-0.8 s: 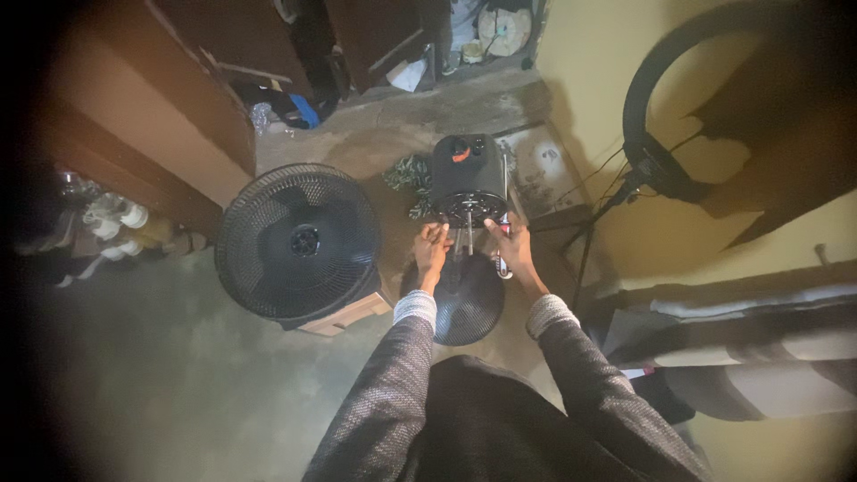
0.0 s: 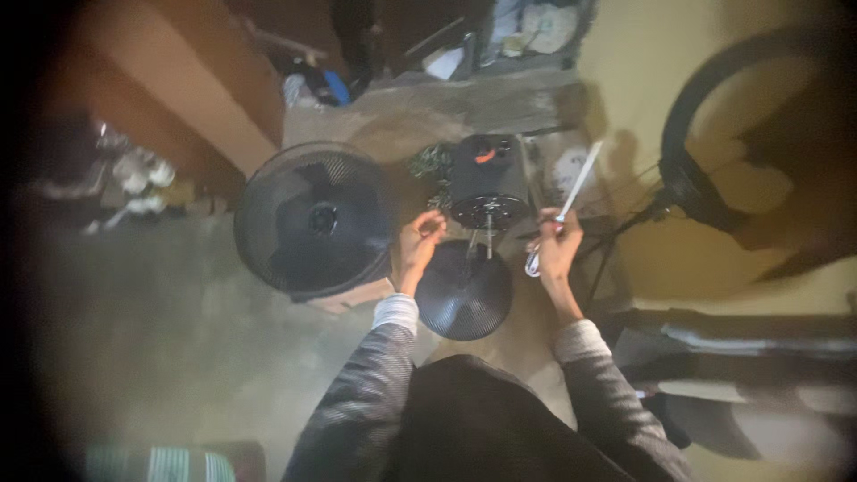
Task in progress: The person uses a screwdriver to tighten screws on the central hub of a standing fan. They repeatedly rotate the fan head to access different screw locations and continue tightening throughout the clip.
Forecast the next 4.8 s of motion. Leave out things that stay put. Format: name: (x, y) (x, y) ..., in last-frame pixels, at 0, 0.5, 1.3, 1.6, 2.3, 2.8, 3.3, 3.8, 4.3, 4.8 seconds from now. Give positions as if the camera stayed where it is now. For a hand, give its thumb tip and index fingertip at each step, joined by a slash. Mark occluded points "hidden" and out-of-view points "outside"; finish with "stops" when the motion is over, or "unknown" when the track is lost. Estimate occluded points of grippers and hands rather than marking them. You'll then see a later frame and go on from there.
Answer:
long screwdriver: (561, 217) (399, 243) (367, 245) (364, 255) (360, 236) (325, 183) (348, 212) (393, 251) (393, 263) (406, 280)
left hand: (443, 229)/(439, 215) (369, 273)/(374, 281) (345, 260)/(345, 256) (359, 267)/(360, 264) (356, 261)/(365, 261) (318, 211)/(336, 215) (274, 172)/(292, 169) (325, 204)/(343, 196) (334, 195)/(349, 194) (362, 200)/(380, 200)
right hand: (545, 223)/(544, 213) (384, 259)/(384, 257) (366, 249)/(374, 247) (363, 259)/(369, 260) (359, 252)/(368, 255) (310, 197)/(312, 196) (362, 234)/(352, 219) (405, 280)/(399, 254) (400, 292)/(398, 265) (411, 311)/(408, 281)

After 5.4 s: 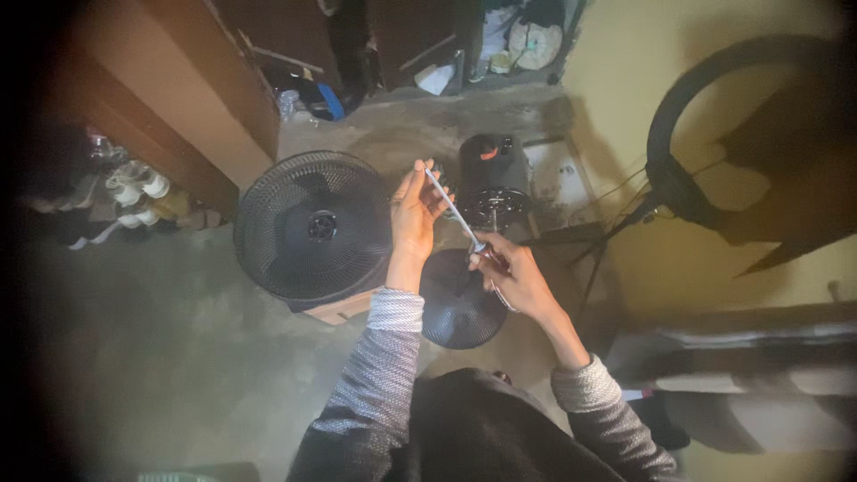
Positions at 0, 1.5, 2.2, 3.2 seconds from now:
long screwdriver: (470, 234) (515, 279) (492, 276) (493, 277)
left hand: (418, 168)/(432, 166) (463, 224)/(464, 223) (465, 231)/(469, 222) (471, 241)/(474, 233)
right hand: (480, 262)/(473, 235) (514, 301)/(504, 275) (495, 292)/(485, 276) (493, 289)/(486, 274)

